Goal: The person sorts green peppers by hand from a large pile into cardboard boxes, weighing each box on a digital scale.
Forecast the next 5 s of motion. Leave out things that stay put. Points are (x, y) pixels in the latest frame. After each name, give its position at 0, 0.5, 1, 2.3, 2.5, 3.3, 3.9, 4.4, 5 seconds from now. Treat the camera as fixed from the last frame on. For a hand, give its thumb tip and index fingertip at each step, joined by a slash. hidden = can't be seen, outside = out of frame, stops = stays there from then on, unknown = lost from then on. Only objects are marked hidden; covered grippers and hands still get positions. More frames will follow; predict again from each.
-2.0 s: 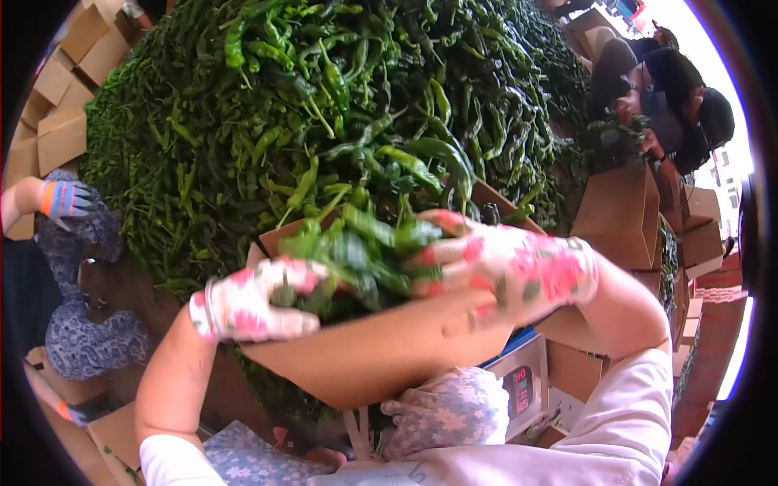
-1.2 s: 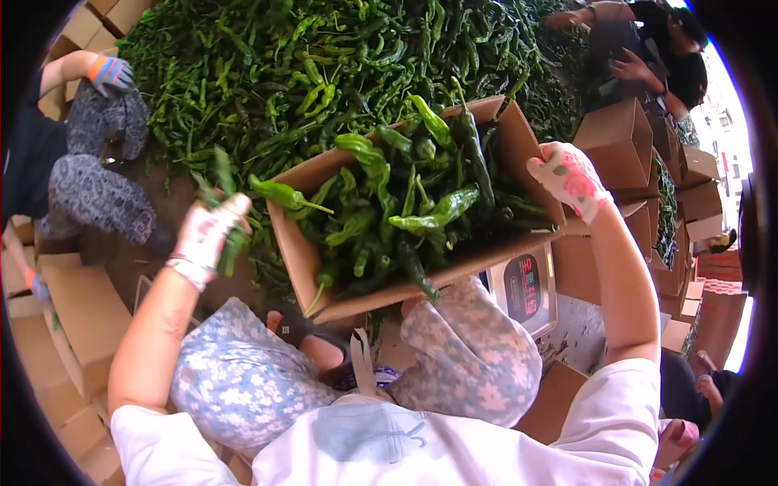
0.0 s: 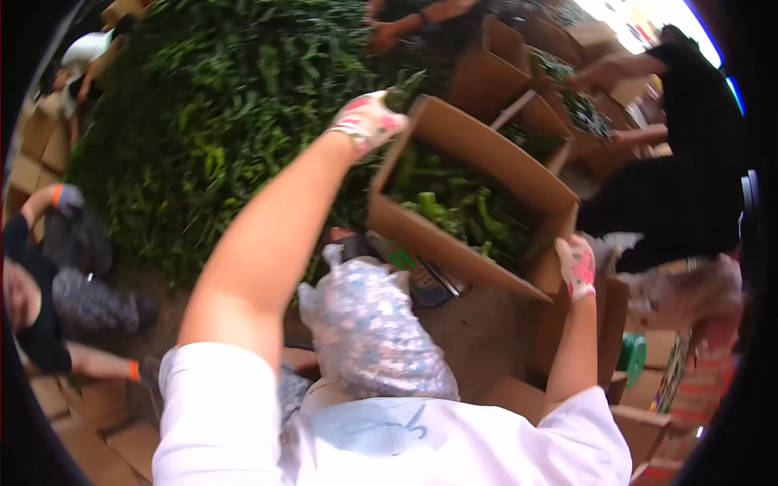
cardboard box filled with green peppers: (474, 200) (523, 181) stops
small handful of green peppers: (399, 95) outside outside hidden hidden hidden hidden hidden hidden
bunch of green peppers: hidden hidden hidden hidden (271, 278) (246, 249) (234, 169) (499, 200) hidden
long green pepper: hidden hidden hidden hidden hidden hidden hidden (561, 173) (374, 147)
right hand: (563, 238)/(567, 240) (399, 227)/(389, 186) (202, 346)/(164, 287) (322, 288)/(348, 284) (312, 258)/(333, 258) (243, 255)/(256, 232) (248, 214)/(251, 159) (568, 149)/(551, 151) (415, 172)/(371, 135)

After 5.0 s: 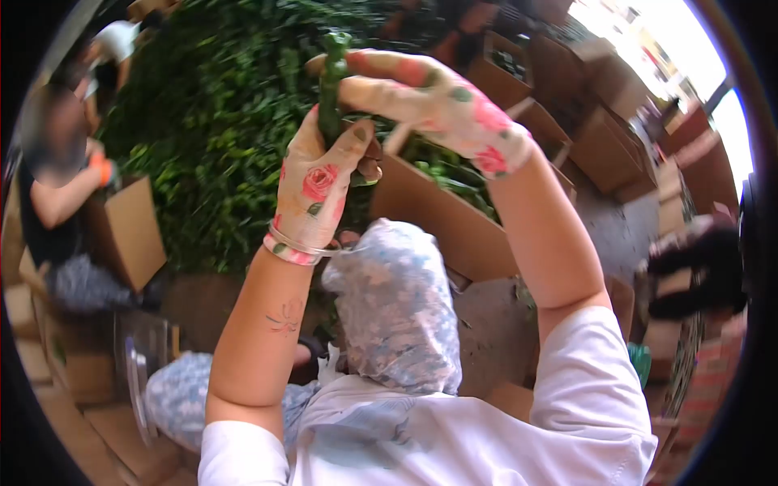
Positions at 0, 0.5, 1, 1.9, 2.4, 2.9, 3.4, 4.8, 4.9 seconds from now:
long green pepper: (332, 91) outside hidden hidden hidden hidden hidden hidden hidden
bunch of light and dark green peppers: hidden hidden hidden (274, 270) (274, 270) (268, 267) (262, 260) (247, 157) (328, 135)
left hand: (354, 129)/(360, 117) outside (142, 475)/(128, 462) (246, 294)/(243, 286) (224, 286)/(219, 283) (241, 270)/(234, 274) (246, 267)/(239, 265) (226, 180)/(217, 160) (289, 139)/(284, 118)
right hand: (356, 98)/(330, 84) (262, 251)/(245, 247) (280, 280)/(278, 268) (310, 317)/(318, 308) (316, 295)/(331, 294) (310, 276)/(319, 281) (294, 257)/(297, 259) (272, 172)/(271, 158) (359, 149)/(350, 135)

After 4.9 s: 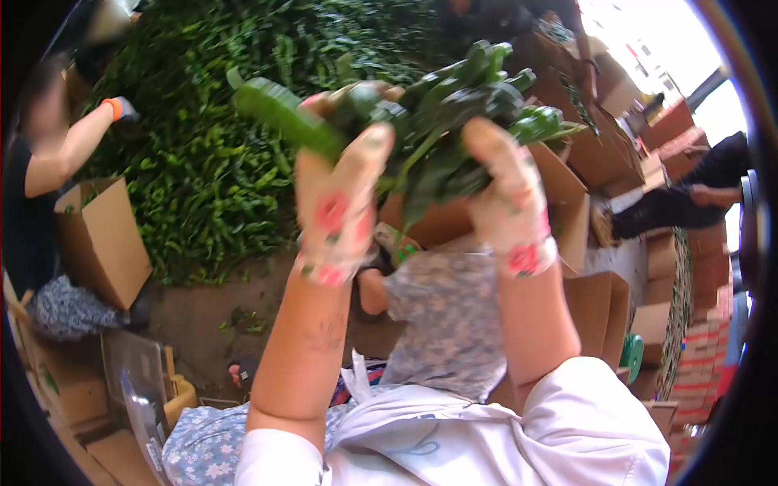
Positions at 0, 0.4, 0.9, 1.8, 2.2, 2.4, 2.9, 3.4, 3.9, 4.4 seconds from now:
bunch of light and dark green peppers: (419, 128) (566, 159) (609, 220) (658, 340) (641, 362) (546, 461) hidden hidden hidden hidden
left hand: (380, 127)/(358, 96) (569, 141)/(567, 134) unknown
right hand: (467, 152)/(440, 131) (601, 168)/(584, 148) unknown

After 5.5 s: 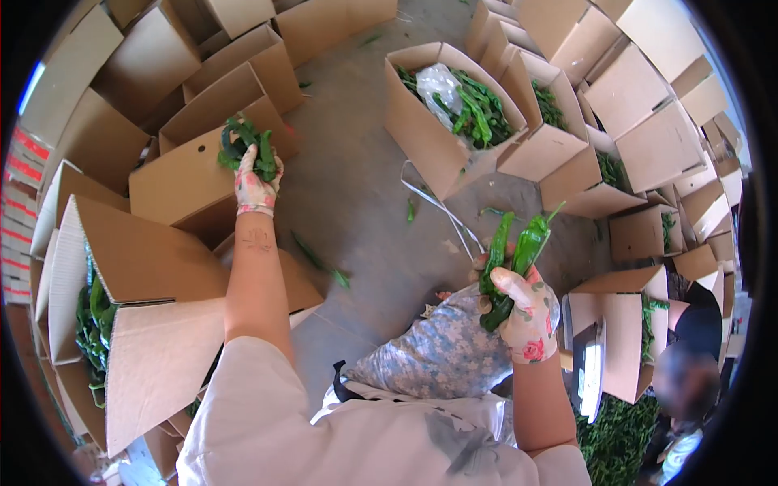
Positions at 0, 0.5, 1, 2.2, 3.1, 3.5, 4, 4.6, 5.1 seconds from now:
plain open cardboard box: (201, 185) (339, 146) (330, 142) (570, 216) (544, 236) (581, 237) (609, 210) (681, 205) hidden
bunch of light and dark green peppers: (247, 148) (255, 122) hidden hidden hidden hidden hidden hidden hidden
few bright green peppers: (511, 265) (570, 262) (586, 219) hidden hidden hidden hidden hidden hidden
slender dark green pepper: (306, 252) (306, 252) (306, 252) (306, 252) (300, 239) (434, 228) (489, 202) (469, 62) hidden
left hand: (255, 146)/(259, 142) (297, 143)/(286, 114) (325, 186)/(318, 169) (425, 211)/(416, 201) (317, 235)/(297, 230) (429, 230)/(427, 224) (475, 217)/(481, 202) (459, 71)/(464, 53) unknown
right hand: (497, 272)/(495, 246) (557, 271)/(553, 237) (567, 231)/(567, 198) (605, 278)/(611, 274) (584, 301)/(585, 294) (629, 311)/(638, 298) (639, 272)/(645, 267) (682, 367)/(686, 371) unknown

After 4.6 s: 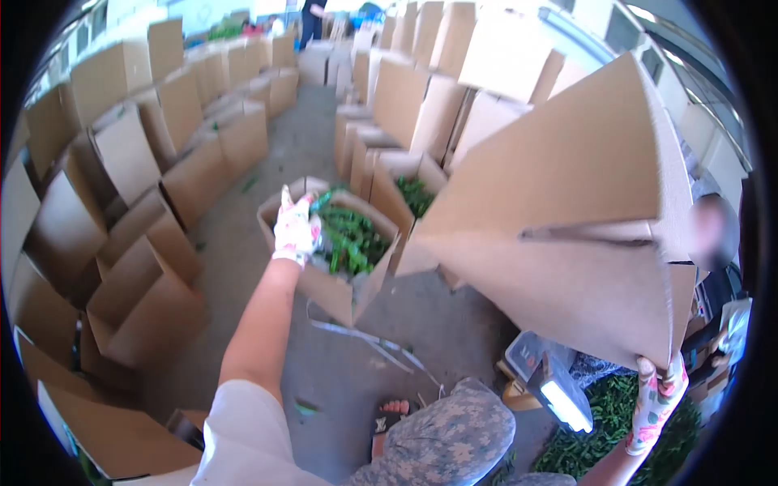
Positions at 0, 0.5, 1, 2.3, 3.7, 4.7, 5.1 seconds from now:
plain open cardboard box: (571, 225) (709, 361) hidden (606, 452) (574, 437) (588, 426) (588, 426)

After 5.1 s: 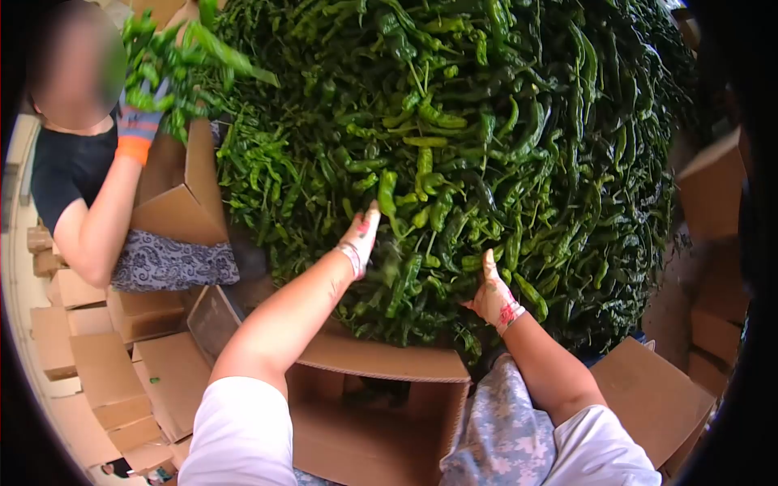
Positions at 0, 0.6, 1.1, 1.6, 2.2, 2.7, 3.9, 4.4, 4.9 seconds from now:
large bunch of green peppers: (425, 249) (431, 242) (435, 238) (308, 436) hidden hidden hidden hidden hidden
bunch of green peppers: hidden hidden hidden hidden (472, 203) (486, 150) (338, 415) hidden hidden
left hand: (367, 203)/(364, 210) (384, 187)/(396, 205) (411, 192)/(423, 204) (288, 434)/(334, 371) (332, 235)/(340, 229) (448, 99)/(429, 117) (294, 442)/(293, 392) (387, 213)/(366, 202) (409, 205)/(393, 206)
right hand: (487, 254)/(467, 261) (500, 247)/(474, 255) (493, 224)/(461, 226) outside/(338, 430) (555, 193)/(571, 190) (547, 161)/(552, 177) (402, 458)/(373, 419) (480, 278)/(508, 268) (470, 245)/(467, 230)

